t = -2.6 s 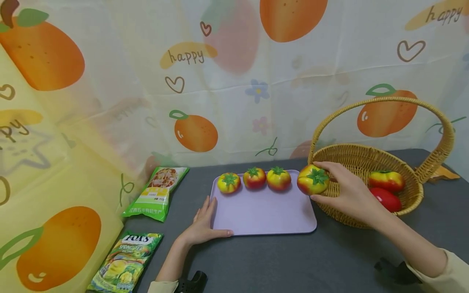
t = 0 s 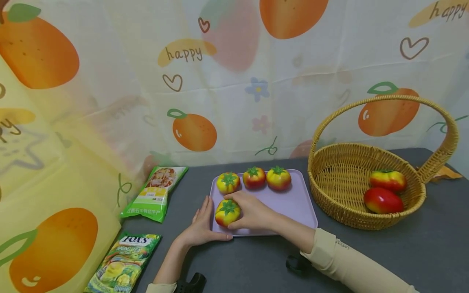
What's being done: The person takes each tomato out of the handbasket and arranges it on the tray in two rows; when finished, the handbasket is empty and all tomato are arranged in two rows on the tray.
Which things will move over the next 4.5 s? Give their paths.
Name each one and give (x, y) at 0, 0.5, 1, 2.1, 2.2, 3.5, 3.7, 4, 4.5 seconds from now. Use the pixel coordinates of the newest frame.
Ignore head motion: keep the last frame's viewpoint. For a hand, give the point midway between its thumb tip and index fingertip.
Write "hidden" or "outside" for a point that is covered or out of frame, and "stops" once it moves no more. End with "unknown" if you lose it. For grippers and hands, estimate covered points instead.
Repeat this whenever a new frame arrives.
right hand: (222, 211) (221, 212) (222, 210) (277, 193) (285, 191) (369, 187) (366, 188) (364, 193) (358, 200)

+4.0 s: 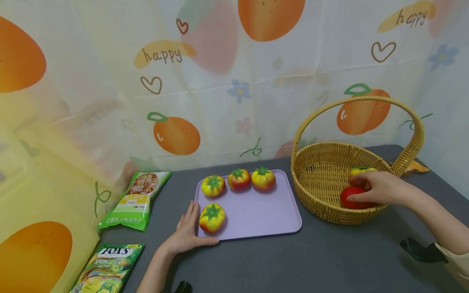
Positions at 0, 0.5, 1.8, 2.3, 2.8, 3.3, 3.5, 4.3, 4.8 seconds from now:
yellow-red tomato: (358, 199) (353, 199) (321, 179) (291, 187) (263, 204) (248, 207) (244, 208) (241, 216) (241, 213)
right hand: (344, 190) (339, 197) (310, 177) (279, 187) (251, 204) (238, 208) (236, 209) (234, 216) (233, 211)

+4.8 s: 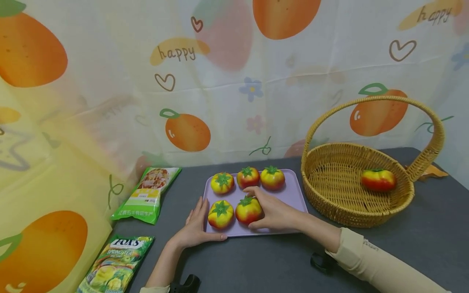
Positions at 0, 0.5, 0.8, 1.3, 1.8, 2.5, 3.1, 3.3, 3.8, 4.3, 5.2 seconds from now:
yellow-red tomato: (378, 180) (378, 180) (378, 180) (378, 180) (378, 180) (378, 180) (376, 179) (375, 180) (372, 179) (368, 179) (344, 179)
right hand: (241, 208) (243, 212) (249, 209) (272, 195) (313, 177) (357, 164) (360, 169) (360, 171) (358, 175) (354, 177) (330, 177)

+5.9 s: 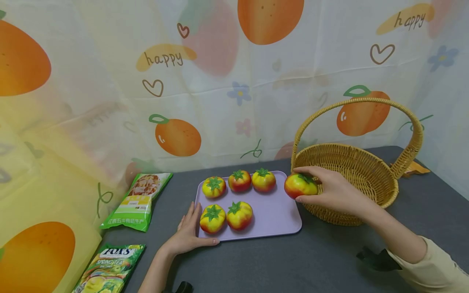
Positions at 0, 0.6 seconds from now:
yellow-red tomato: (301, 186) (282, 200)
right hand: (290, 185) (270, 200)

